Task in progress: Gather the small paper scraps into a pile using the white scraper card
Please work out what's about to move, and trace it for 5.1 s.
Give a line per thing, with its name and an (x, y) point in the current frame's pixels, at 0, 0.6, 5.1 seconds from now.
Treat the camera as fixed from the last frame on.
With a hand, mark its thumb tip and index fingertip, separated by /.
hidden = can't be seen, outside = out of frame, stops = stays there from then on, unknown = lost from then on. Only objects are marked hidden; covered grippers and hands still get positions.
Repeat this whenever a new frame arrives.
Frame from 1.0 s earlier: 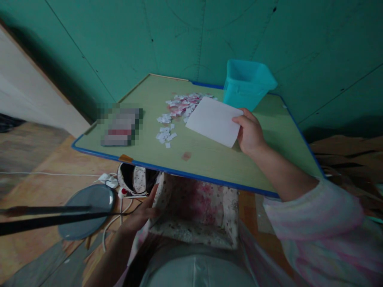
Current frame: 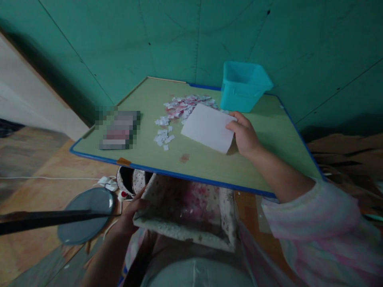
white scraper card: (209, 128) (200, 144) (224, 121)
floral fabric basket: (194, 210) (192, 216) (185, 212)
right hand: (226, 126)/(227, 121) (217, 137)/(216, 134) (241, 112)/(240, 114)

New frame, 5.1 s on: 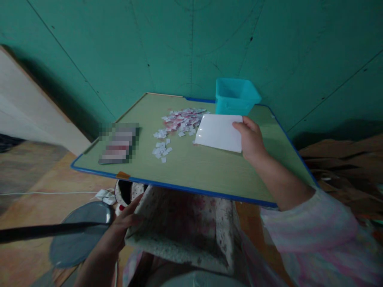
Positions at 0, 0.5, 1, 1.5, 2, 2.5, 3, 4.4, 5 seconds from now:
white scraper card: (219, 132) (219, 131) (217, 136) (213, 131) (221, 132) (217, 134) (214, 139) (201, 150) (199, 152)
floral fabric basket: (184, 225) (183, 226) (184, 225) (186, 224) (187, 224) (187, 223) (186, 223) (186, 217) (188, 220)
right hand: (233, 124)/(233, 126) (233, 125)/(233, 125) (231, 127)/(232, 127) (227, 126)/(226, 127) (235, 125)/(235, 126) (232, 131)/(230, 129) (231, 131)/(230, 130) (216, 144)/(214, 144) (213, 146)/(212, 145)

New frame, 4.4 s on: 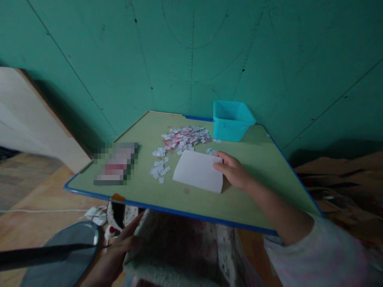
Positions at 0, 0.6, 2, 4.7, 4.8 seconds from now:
white scraper card: (199, 171) (197, 174) (189, 189) (215, 146) (208, 150)
floral fabric basket: (183, 247) (185, 252) (187, 254) (189, 255) (190, 253)
left hand: (141, 236)/(146, 214) (142, 239)/(148, 216) (144, 240)/(152, 215) (144, 247)/(154, 218) (144, 246)/(153, 219)
right hand: (214, 166)/(212, 165) (211, 167)/(210, 166) (205, 182)/(204, 180) (229, 148)/(229, 145) (221, 151)/(222, 147)

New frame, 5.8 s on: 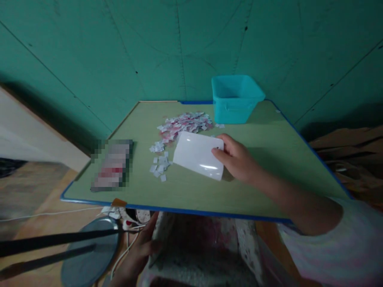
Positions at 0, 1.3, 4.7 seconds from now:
white scraper card: (199, 155) (207, 145) (202, 147)
floral fabric basket: (202, 249) (208, 236) (208, 242)
small paper scraps: (182, 127) (175, 130) (170, 131)
left hand: (156, 241)/(160, 210) (159, 242)/(164, 209) (156, 254)/(161, 223)
right hand: (212, 150)/(211, 146) (221, 144)/(221, 141) (211, 146)/(216, 144)

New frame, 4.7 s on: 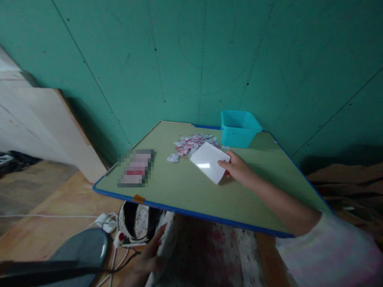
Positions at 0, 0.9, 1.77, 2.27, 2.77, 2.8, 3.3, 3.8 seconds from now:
white scraper card: (210, 162) (214, 160) (216, 154) (212, 161) (196, 154) (195, 154) (191, 160) (192, 160)
floral fabric basket: (208, 254) (209, 259) (208, 262) (209, 259) (214, 242) (214, 242) (207, 233) (203, 243)
small paper scraps: (191, 145) (199, 143) (199, 143) (199, 143) (195, 140) (195, 140) (197, 145) (197, 145)
left hand: (159, 257)/(166, 229) (163, 252)/(170, 222) (164, 250)/(171, 220) (163, 250)/(170, 221) (167, 245)/(174, 216) (167, 244)/(174, 216) (165, 247)/(172, 218) (158, 250)/(165, 223)
right hand: (218, 161)/(222, 161) (225, 151)/(226, 155) (227, 151)/(227, 155) (222, 161)/(220, 157) unknown

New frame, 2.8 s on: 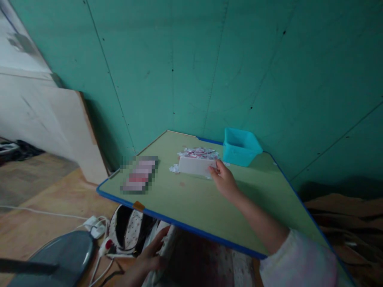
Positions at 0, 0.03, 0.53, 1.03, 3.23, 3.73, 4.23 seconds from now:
white scraper card: (198, 168) (197, 167) (193, 172) (194, 173) (186, 198) (184, 198) (184, 203)
floral fabric basket: (206, 261) (207, 261) (200, 251) (195, 262) (183, 259) (186, 261) (185, 258)
left hand: (158, 258)/(168, 228) (158, 258)/(169, 227) (156, 261)/(166, 230) (149, 263)/(159, 234) (142, 245)/(144, 225) (146, 252)/(151, 227) (146, 251)/(151, 225)

